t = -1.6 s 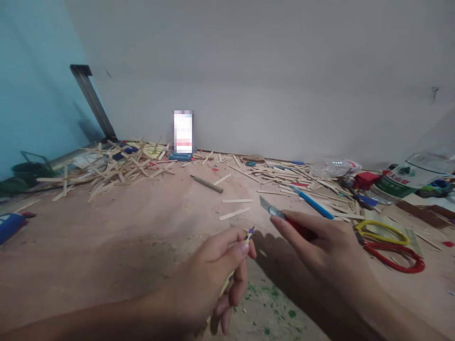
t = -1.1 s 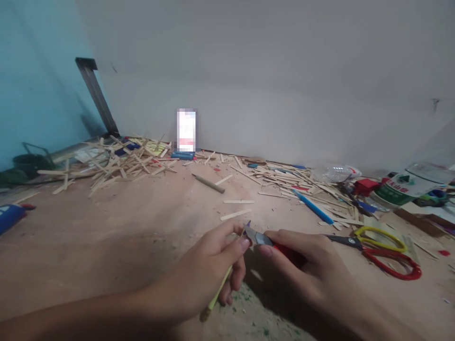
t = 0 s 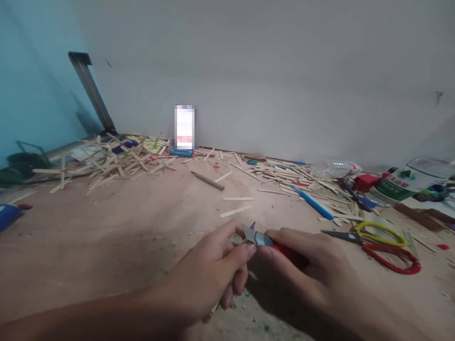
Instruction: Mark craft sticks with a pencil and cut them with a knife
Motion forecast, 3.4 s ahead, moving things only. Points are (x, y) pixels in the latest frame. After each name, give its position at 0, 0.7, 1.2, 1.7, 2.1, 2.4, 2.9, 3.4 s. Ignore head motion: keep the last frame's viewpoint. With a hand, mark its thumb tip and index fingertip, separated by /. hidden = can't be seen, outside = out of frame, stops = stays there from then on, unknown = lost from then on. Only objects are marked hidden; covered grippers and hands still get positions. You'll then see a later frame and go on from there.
yellow-green pencil with purple spots: (216, 305) (243, 239) (243, 237) (250, 227) (252, 225) (251, 224) (253, 222) (250, 234)
red utility knife: (286, 251) (285, 247) (294, 243) (285, 250) (285, 250) (283, 247) (286, 244) (300, 227)
left hand: (257, 244)/(254, 252) (254, 245)/(247, 256) (255, 239)/(252, 249) (248, 235)/(248, 253) (246, 240)/(250, 253) (245, 237)/(248, 253) (249, 236)/(246, 252) (251, 236)/(249, 252)
right hand: (263, 243)/(277, 272) (265, 235)/(280, 260) (270, 234)/(277, 256) (260, 243)/(271, 268) (259, 242)/(273, 268) (261, 241)/(277, 265) (262, 238)/(269, 257) (278, 219)/(284, 243)

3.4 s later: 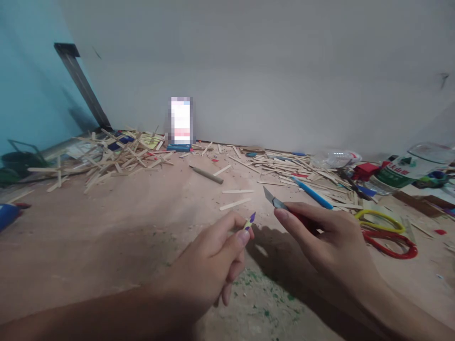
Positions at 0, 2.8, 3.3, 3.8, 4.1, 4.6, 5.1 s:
yellow-green pencil with purple spots: (248, 225) hidden hidden (279, 212) (237, 185) hidden hidden
red utility knife: (299, 217) (305, 204) stops
carving knife with olive-gray handle: (207, 175) (207, 175) (207, 175) (207, 175) (207, 175) (191, 169) hidden

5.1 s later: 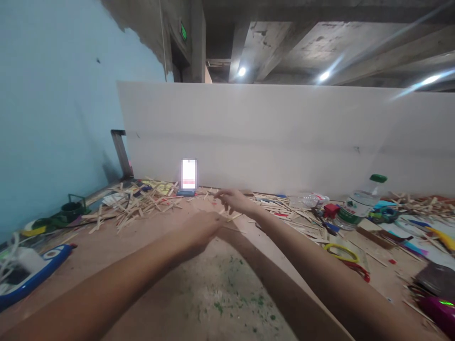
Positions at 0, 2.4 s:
left hand: (219, 239)/(219, 229) (229, 265)/(225, 267)
right hand: (211, 203)/(213, 200) (242, 253)/(243, 251)

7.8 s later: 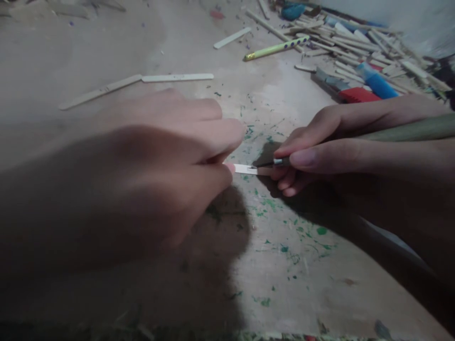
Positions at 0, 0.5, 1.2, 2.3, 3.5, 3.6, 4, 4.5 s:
carving knife with olive-gray handle: (391, 135) (401, 131) (380, 141) (389, 154) hidden (413, 126) (390, 139) (401, 142)
wooden craft stick: (247, 170) (248, 171) (239, 168) (240, 167) (252, 169) (248, 170) (244, 173) (241, 163)
left hand: (223, 178)/(200, 181) (214, 174)/(185, 192) (197, 188)/(201, 206) (195, 195)/(175, 213) (199, 185)/(194, 209) (204, 189)/(205, 199) (203, 189)/(209, 191) (211, 188)/(206, 206)
right hand: (279, 160)/(289, 170) (284, 160)/(297, 165) (256, 164)/(267, 168) (265, 171)/(271, 171) (294, 144)/(304, 155) (290, 139)/(295, 152) (276, 141)/(278, 161) (266, 157)/(267, 167)

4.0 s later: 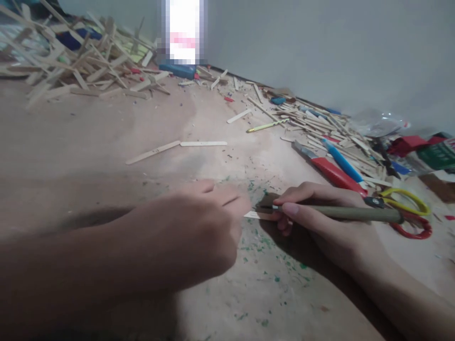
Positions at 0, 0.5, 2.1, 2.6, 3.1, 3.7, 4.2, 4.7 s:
carving knife with olive-gray handle: (338, 212) (342, 216) (321, 227) (317, 226) (311, 228) (320, 224) (317, 229) (336, 230)
wooden craft stick: (254, 215) (253, 209) (250, 235) (249, 236) (251, 235) (250, 233) stops
left hand: (224, 225)/(227, 226) (233, 227)/(227, 240) (258, 253)/(263, 205) (259, 247)/(262, 207) (257, 249)/(262, 202) (256, 253)/(262, 204) (256, 248)/(260, 204) (259, 261)/(243, 209)
right hand: (278, 201)/(278, 211) (271, 209)/(272, 215) (269, 225)/(268, 227) (270, 226)/(269, 223) (269, 223)/(269, 225) (270, 217)/(273, 223) (267, 220)/(271, 227) (274, 214)/(275, 229)

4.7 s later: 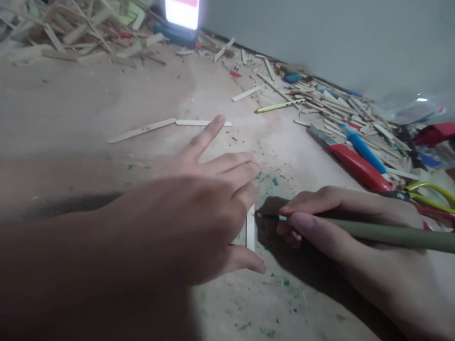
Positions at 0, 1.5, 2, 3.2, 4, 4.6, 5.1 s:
carving knife with olive-gray handle: (370, 232) (358, 222) (352, 218) (371, 226) (365, 216) (371, 228) (369, 227)
wooden craft stick: (251, 227) (252, 219) stops
left hand: (262, 261)/(246, 201) (262, 245)/(265, 187) (257, 243)/(268, 182) (259, 243)/(263, 183) (260, 247)/(261, 182) stops
right hand: (283, 209)/(284, 226) (278, 211)/(273, 213) (269, 209)/(272, 211) (270, 210)/(277, 219) (272, 201)/(270, 211) (270, 211)/(277, 223) (271, 203)/(274, 219)

